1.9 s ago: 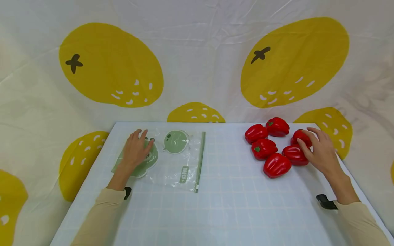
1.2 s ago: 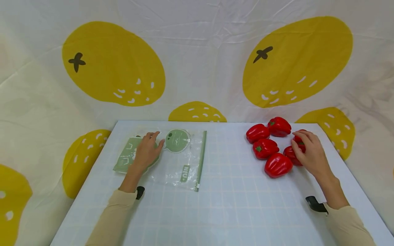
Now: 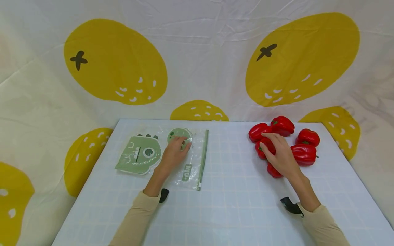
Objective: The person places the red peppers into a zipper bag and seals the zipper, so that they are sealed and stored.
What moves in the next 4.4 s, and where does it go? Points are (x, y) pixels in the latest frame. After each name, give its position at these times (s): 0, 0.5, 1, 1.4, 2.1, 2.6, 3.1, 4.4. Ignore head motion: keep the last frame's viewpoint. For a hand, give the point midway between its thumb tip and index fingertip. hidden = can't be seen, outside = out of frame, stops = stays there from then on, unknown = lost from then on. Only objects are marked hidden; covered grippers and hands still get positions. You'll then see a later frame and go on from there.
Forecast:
left hand: (188, 142) (200, 149) (204, 157) (202, 157) (199, 155) (198, 154) (197, 153) (186, 152)
right hand: (262, 143) (247, 145) (234, 149) (222, 155) (208, 163) (204, 162) stops

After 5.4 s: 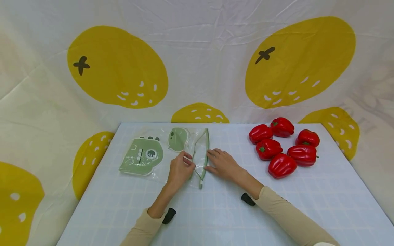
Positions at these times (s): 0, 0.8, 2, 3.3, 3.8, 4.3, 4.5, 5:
red bell pepper: (260, 134) (260, 134) (260, 134) (256, 132) (251, 132) (244, 133) (241, 133) (233, 135)
left hand: (191, 163) (194, 154) (197, 151) stops
right hand: (205, 162) (213, 153) (255, 125) (258, 128) (251, 130) (246, 130) (243, 130) (237, 132)

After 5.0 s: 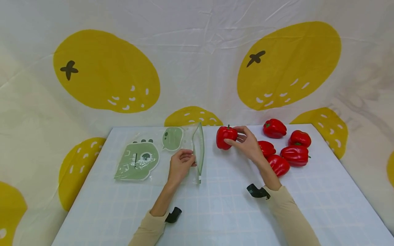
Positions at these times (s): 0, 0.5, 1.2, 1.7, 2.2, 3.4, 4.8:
red bell pepper: (227, 137) (216, 138) (207, 144) (208, 147) (205, 144) (200, 146) (195, 144)
right hand: (231, 134) (222, 135) (212, 140) (211, 143) (210, 140) (206, 143) (202, 143)

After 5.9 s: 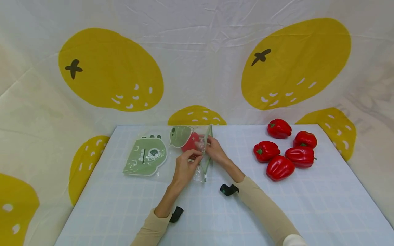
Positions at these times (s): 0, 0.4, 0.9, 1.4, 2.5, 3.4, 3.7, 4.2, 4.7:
red bell pepper: (267, 152) (267, 152) (267, 152) (267, 152) (267, 152) (266, 151) (265, 151) (260, 146) (250, 140)
right hand: (198, 141) (205, 142) (214, 141) (226, 140) (254, 144) (265, 151) (265, 150) (264, 142) (256, 136)

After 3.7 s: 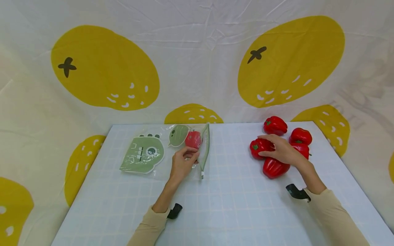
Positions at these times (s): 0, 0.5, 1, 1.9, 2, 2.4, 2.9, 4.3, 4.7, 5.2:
red bell pepper: (193, 139) (193, 139) (193, 139) (193, 139) (193, 139) (193, 139) (193, 139) (185, 140) (182, 140) (179, 140)
red bell pepper: (262, 148) (257, 143) (247, 138) (227, 137) (225, 136) (217, 137) (211, 140) (202, 141) (198, 140) (194, 139)
right hand: (262, 147) (260, 139) (253, 134) (234, 132) (232, 132) (224, 133) (217, 135) (208, 138) (204, 139) (202, 139)

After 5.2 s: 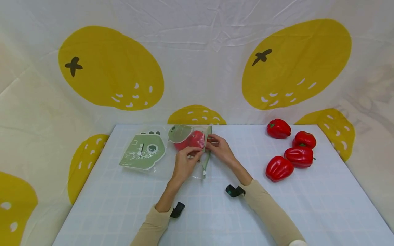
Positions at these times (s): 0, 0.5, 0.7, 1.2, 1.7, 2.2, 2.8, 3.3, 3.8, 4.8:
red bell pepper: (182, 141) (176, 141) (174, 141) (171, 140) stops
red bell pepper: (198, 140) (193, 140) (192, 140) (189, 140) stops
right hand: (205, 140) (203, 140) (201, 140) (197, 139) (203, 143) (211, 144) (222, 144) (237, 144) (253, 147) (278, 160)

